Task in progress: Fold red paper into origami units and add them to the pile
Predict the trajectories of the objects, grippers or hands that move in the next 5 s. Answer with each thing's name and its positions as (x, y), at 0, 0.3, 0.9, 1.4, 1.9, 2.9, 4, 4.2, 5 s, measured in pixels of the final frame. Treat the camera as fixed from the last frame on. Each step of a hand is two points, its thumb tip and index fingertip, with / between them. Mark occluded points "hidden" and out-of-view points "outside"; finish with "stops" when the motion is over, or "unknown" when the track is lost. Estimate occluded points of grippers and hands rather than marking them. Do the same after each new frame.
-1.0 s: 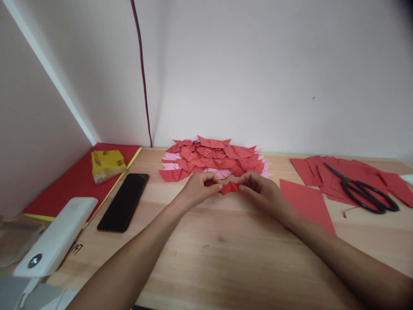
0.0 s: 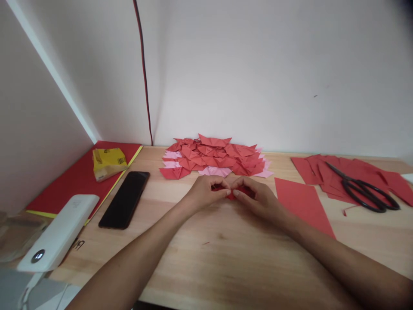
folded red origami unit: (231, 194) (229, 190) (229, 189) (231, 191) (233, 192) (228, 188) (232, 184) (232, 184) (225, 186)
left hand: (229, 191)/(230, 193) (225, 187)/(227, 187) (222, 187)/(222, 186) (228, 191)/(229, 185) (229, 194)/(228, 192) (223, 182)/(225, 182) (229, 191)/(234, 180) (227, 185)/(233, 178) (217, 181)/(216, 183)
right hand: (236, 191)/(233, 191) (239, 187)/(241, 192) (240, 185)/(243, 190) (239, 185)/(243, 191) (239, 186)/(241, 192) (240, 188)/(232, 181) (243, 182)/(237, 178) (243, 181)/(238, 176) (240, 187)/(233, 181)

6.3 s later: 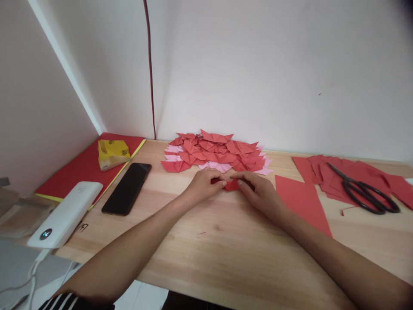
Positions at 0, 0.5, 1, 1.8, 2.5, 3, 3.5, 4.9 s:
red square paper sheet: (303, 202) (303, 202) (303, 202) (303, 202) (303, 202) (303, 202) (290, 198) (221, 203)
left hand: (225, 183)/(229, 184) (223, 181)/(225, 183) (224, 182)/(228, 181) (220, 181)/(226, 181) (216, 180)/(226, 181) (216, 180)/(226, 181) (216, 180)/(227, 180) (210, 181)/(213, 177)
right hand: (240, 182)/(231, 178) (241, 180)/(233, 176) (241, 182)/(232, 179) (252, 173)/(244, 171) (247, 176)/(241, 174) (261, 180)/(266, 177) (285, 219)/(286, 225) unknown

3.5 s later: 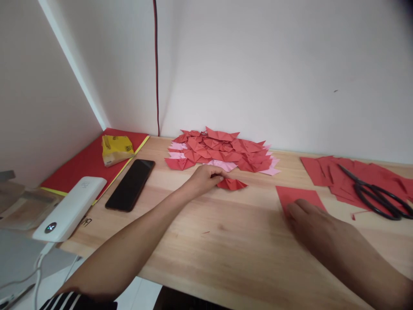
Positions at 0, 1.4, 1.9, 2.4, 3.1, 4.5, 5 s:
folded red origami unit: (231, 184) hidden hidden (302, 178) (291, 158) stops
red square paper sheet: (301, 200) (227, 203) (227, 205) (226, 205) (225, 206) (232, 198) (229, 190)
left hand: (221, 179)/(232, 179) (214, 180)/(217, 175) (213, 180)/(216, 180) (212, 180)/(216, 178) (211, 181)/(216, 180) (227, 171)/(223, 174) (222, 164)/(219, 169)

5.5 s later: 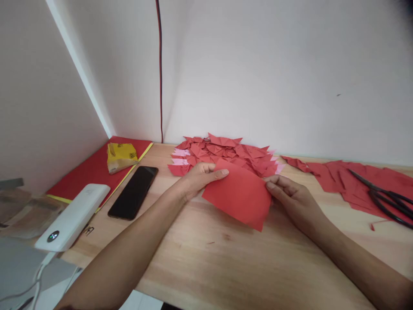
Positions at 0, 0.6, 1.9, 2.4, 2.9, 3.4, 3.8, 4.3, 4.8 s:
red square paper sheet: (239, 194) (243, 183) (239, 187) (251, 199) (246, 200) (245, 198) (245, 205) (247, 203) (248, 202)
left hand: (230, 172)/(230, 177) (229, 179)/(227, 179) (218, 155)/(220, 168) (252, 227)/(249, 203) (243, 214)/(239, 221) (236, 214)/(257, 203) (250, 228)/(258, 226) (245, 221)/(254, 215) (242, 211)/(250, 206)
right hand: (267, 184)/(263, 189) (280, 179)/(270, 168) (275, 198)/(262, 194) (281, 208)/(266, 204) (277, 204)/(276, 208) (278, 206)/(278, 211) (285, 209)/(281, 215) (283, 205)/(287, 216) (283, 205)/(287, 215)

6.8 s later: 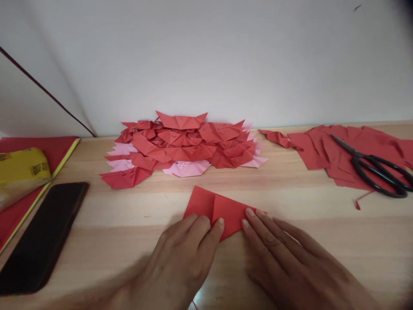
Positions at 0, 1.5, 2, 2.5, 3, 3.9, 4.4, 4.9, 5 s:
red square paper sheet: (219, 213) (215, 214) (211, 217) (213, 220) (210, 219) (209, 227) (211, 222) (213, 219) (211, 223)
left hand: (212, 236)/(221, 228) (227, 269)/(245, 246) (243, 294)/(238, 243) (218, 278)/(203, 251) outside/(239, 246) (224, 299)/(226, 263) (234, 300)/(227, 261) stops
right hand: (258, 260)/(242, 230) (283, 265)/(249, 238) (287, 266)/(248, 238) (278, 262)/(245, 235) (275, 263)/(246, 234) (252, 300)/(212, 267) (257, 282)/(236, 247) (279, 272)/(267, 231) (272, 278)/(257, 236)

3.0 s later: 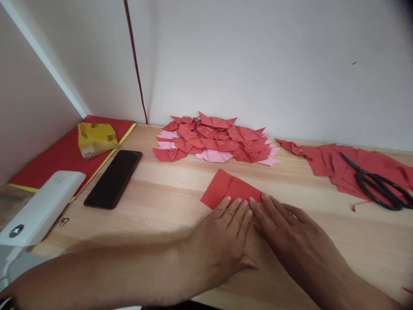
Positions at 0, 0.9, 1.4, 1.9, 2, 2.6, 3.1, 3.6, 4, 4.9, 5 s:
red square paper sheet: (229, 191) (230, 192) (231, 191) (231, 192) (231, 192) (229, 192) (230, 193) (228, 192) (220, 192) (228, 192) (229, 192)
left hand: (259, 263)/(249, 211) (235, 238)/(240, 216) (242, 241)/(240, 216) (243, 243)/(238, 215) (242, 243)/(238, 216) (236, 235)/(236, 215) (237, 236)/(229, 219) (231, 241)/(230, 228) (225, 242)/(230, 228) (229, 242)/(225, 236) (229, 242)/(226, 236)
right hand: (276, 223)/(256, 204) (255, 241)/(230, 215) (260, 235)/(248, 210) (278, 233)/(273, 206) (272, 234)/(265, 204) (255, 237)/(235, 210) (273, 233)/(264, 203) (252, 228)/(237, 206) (237, 211)/(225, 186) (265, 227)/(253, 198) (276, 225)/(263, 196)

